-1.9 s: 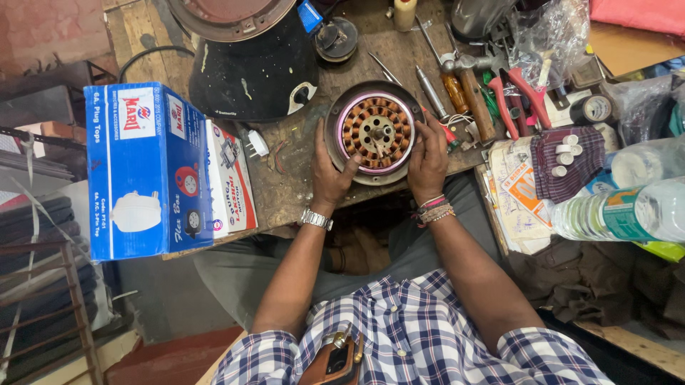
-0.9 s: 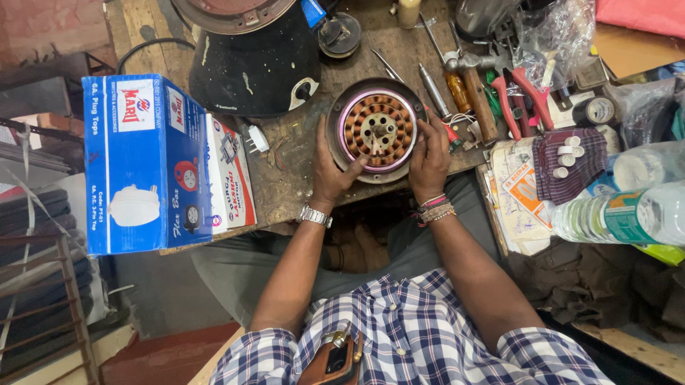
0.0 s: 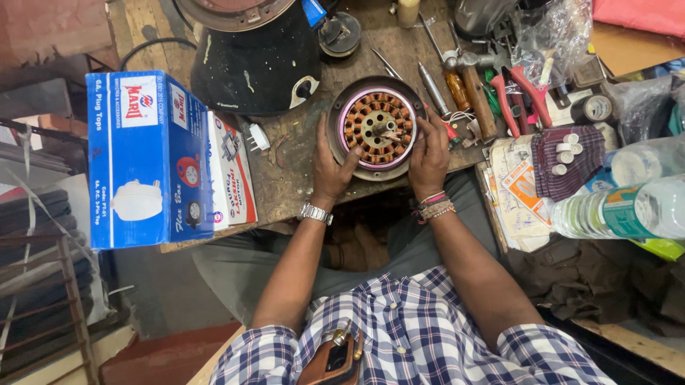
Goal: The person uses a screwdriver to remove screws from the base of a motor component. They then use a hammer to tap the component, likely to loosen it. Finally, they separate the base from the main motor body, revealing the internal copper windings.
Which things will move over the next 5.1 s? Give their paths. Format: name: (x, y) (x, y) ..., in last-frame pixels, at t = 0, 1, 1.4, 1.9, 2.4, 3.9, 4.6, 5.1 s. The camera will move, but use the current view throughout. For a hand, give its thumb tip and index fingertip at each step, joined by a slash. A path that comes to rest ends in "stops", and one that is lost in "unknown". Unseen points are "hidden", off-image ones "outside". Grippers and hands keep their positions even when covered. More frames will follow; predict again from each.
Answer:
left hand: (360, 147)/(323, 113) (352, 148)/(318, 116) (371, 203)/(374, 192) outside outside (387, 168)/(342, 121) (388, 179)/(348, 123) (389, 182)/(346, 123)
right hand: (423, 134)/(420, 119) (422, 135)/(422, 121) (423, 139)/(419, 121) (422, 136)/(419, 121) (422, 136)/(420, 120) (419, 133)/(418, 119) (422, 128)/(420, 113) (557, 87)/(563, 77)

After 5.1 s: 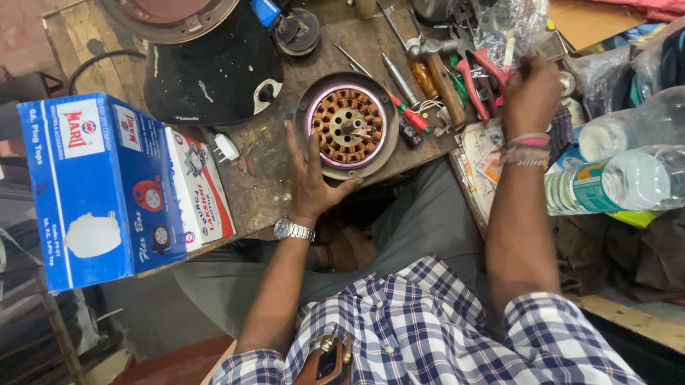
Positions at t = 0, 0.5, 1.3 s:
right hand: (519, 73)/(524, 63) (524, 76)/(527, 64) (500, 110)/(505, 97)

